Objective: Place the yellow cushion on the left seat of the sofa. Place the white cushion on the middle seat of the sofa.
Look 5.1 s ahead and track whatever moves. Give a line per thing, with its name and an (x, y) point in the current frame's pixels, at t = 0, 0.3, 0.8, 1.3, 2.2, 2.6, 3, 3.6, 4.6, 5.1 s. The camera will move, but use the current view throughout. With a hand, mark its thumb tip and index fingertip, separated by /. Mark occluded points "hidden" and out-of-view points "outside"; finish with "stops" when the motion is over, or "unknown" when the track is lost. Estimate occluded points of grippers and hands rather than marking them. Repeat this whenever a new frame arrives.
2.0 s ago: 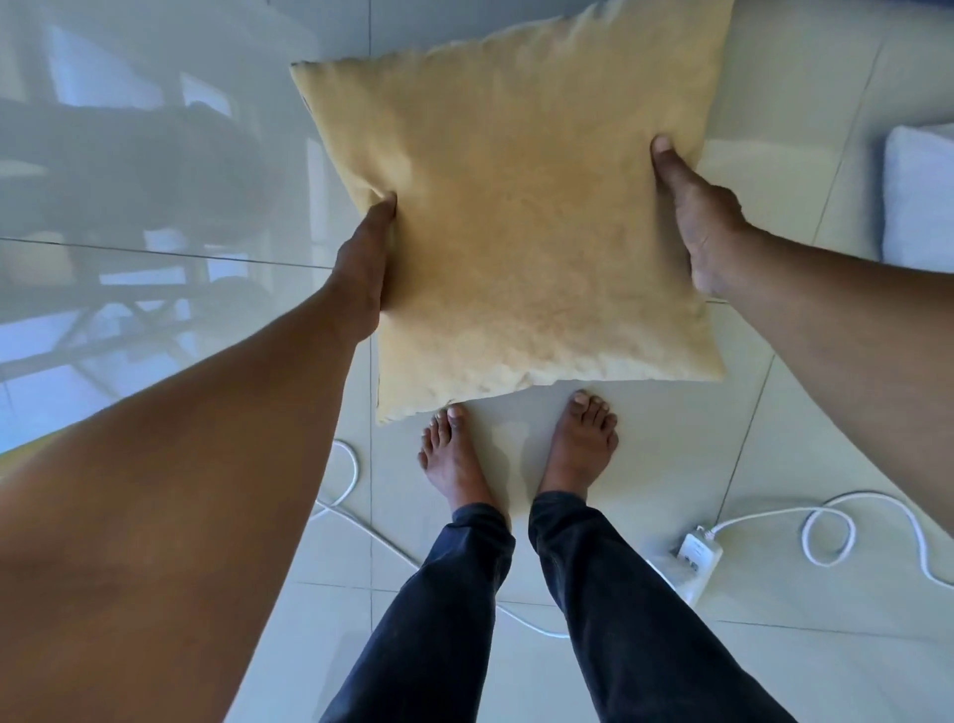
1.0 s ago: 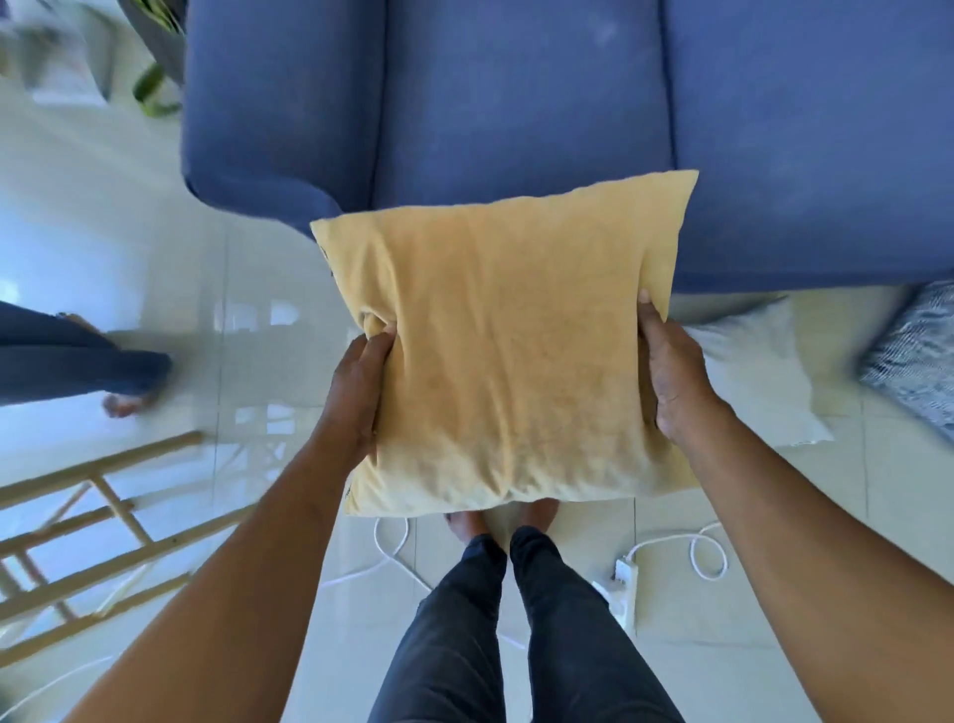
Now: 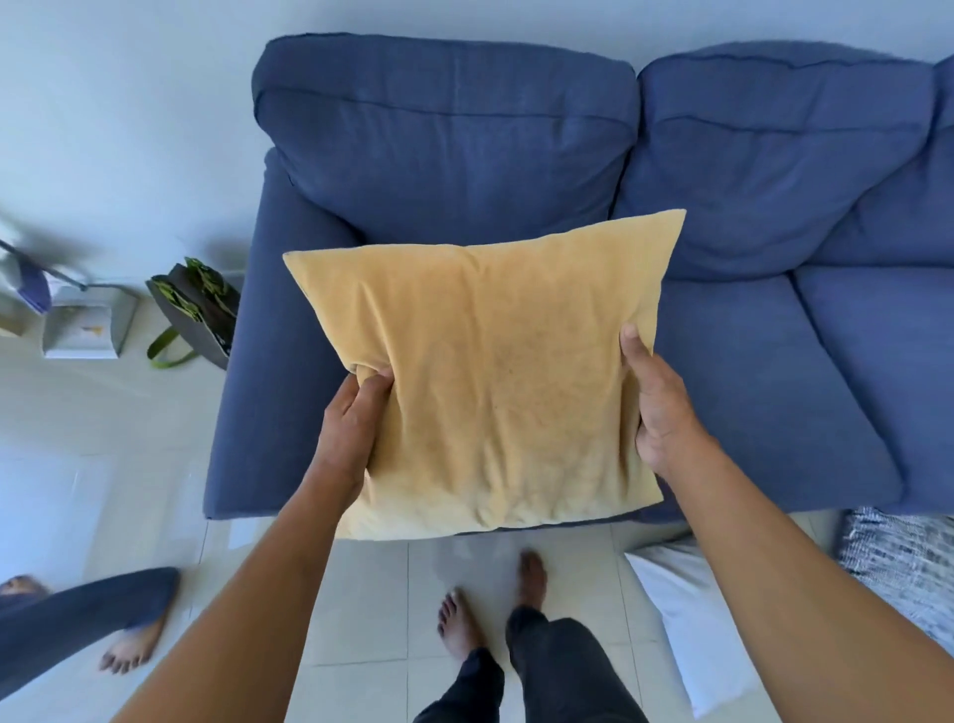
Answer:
yellow cushion: (499, 380) (489, 331) (485, 257) (481, 264) (477, 259) (473, 271) stops
white cushion: (708, 626) (708, 626) (708, 626) (708, 626) (708, 626) (708, 626) (708, 626) (708, 626) (741, 602) (748, 608)
left hand: (391, 362)/(398, 356) (405, 296)/(408, 293) (412, 249)/(414, 236) (373, 186)/(373, 189) (397, 191)/(381, 200) (547, 273)/(521, 241) (693, 419)/(672, 371) (923, 630)/(906, 568) (739, 560)/(712, 542) (771, 575)/(744, 565)
right hand: (625, 314)/(606, 318) (587, 245)/(584, 262) (546, 230)/(557, 225) (575, 176)/(582, 178) (587, 193)/(599, 204) (647, 279)/(664, 281) (770, 461)/(814, 459) outside (784, 636)/(795, 663) (809, 646)/(797, 651)

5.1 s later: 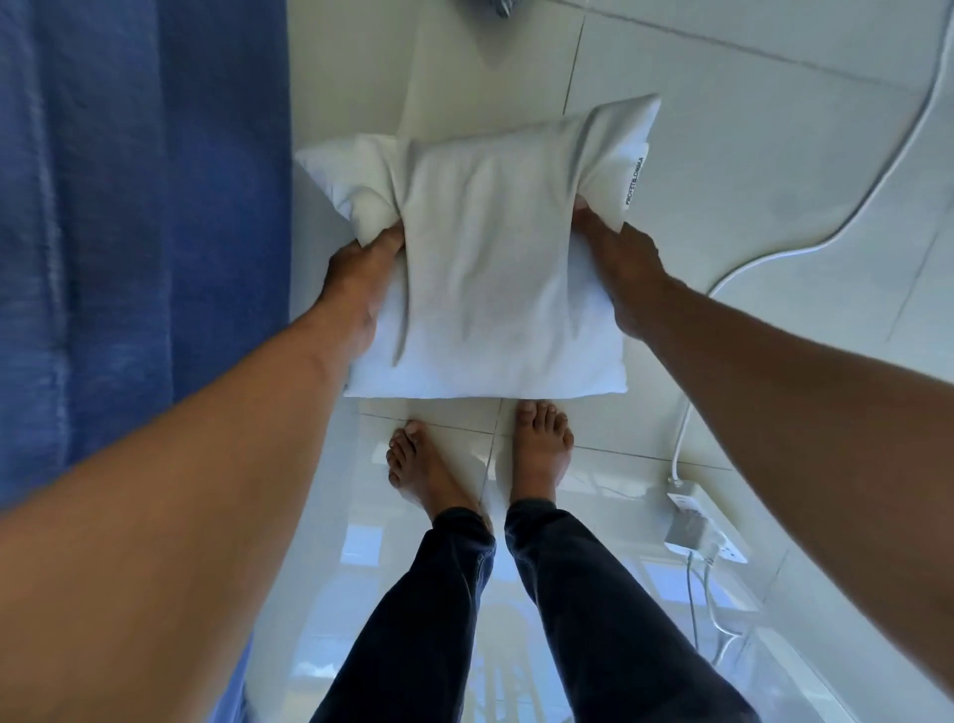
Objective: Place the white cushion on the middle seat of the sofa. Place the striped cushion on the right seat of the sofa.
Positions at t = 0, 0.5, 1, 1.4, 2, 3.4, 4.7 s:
white cushion: (484, 261) (522, 161) hidden hidden hidden outside outside

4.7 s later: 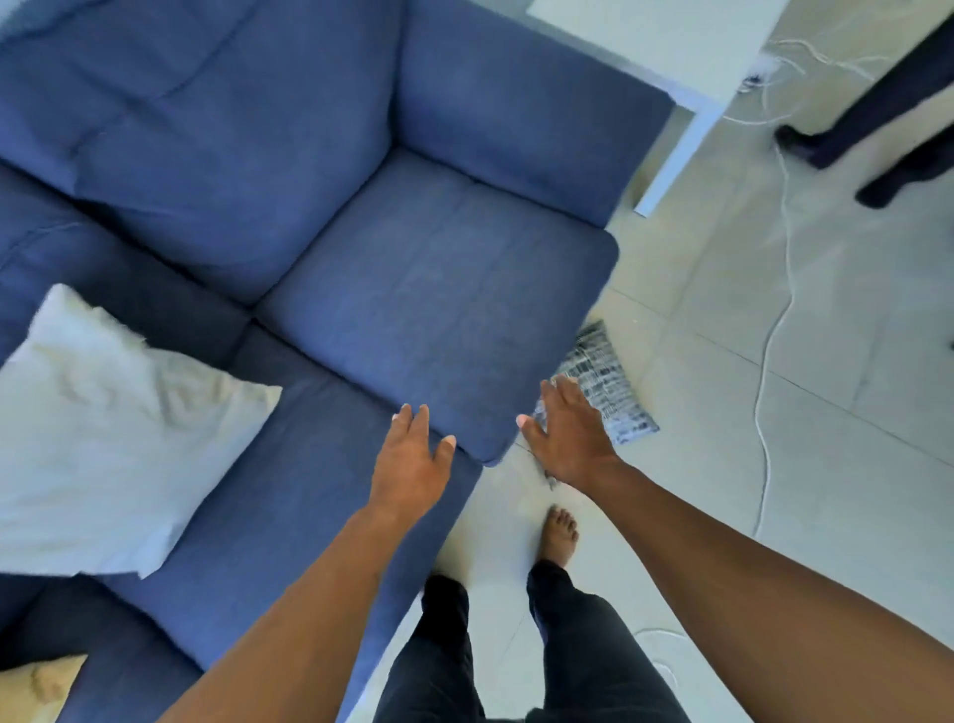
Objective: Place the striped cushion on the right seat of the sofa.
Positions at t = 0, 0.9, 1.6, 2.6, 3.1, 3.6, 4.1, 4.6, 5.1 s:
black and white striped cushion: (599, 391) (599, 391) (582, 391) (703, 325) (533, 230) (383, 176) (325, 133) (310, 97) (321, 113)
left hand: (455, 436)/(424, 405) (595, 395)/(570, 383) (558, 377)/(538, 396) (656, 308)/(629, 318) (491, 266)/(468, 260) (347, 211)/(330, 209) (313, 189)/(279, 198) (224, 147)/(218, 141) (214, 165)/(221, 165)
right hand: (532, 414)/(556, 380) (654, 384)/(671, 370) (600, 363)/(612, 375) (743, 284)/(746, 294) (575, 207)/(581, 200) (408, 142)/(419, 139) (380, 122)/(378, 111) (344, 37)/(343, 31) (349, 46)/(356, 42)

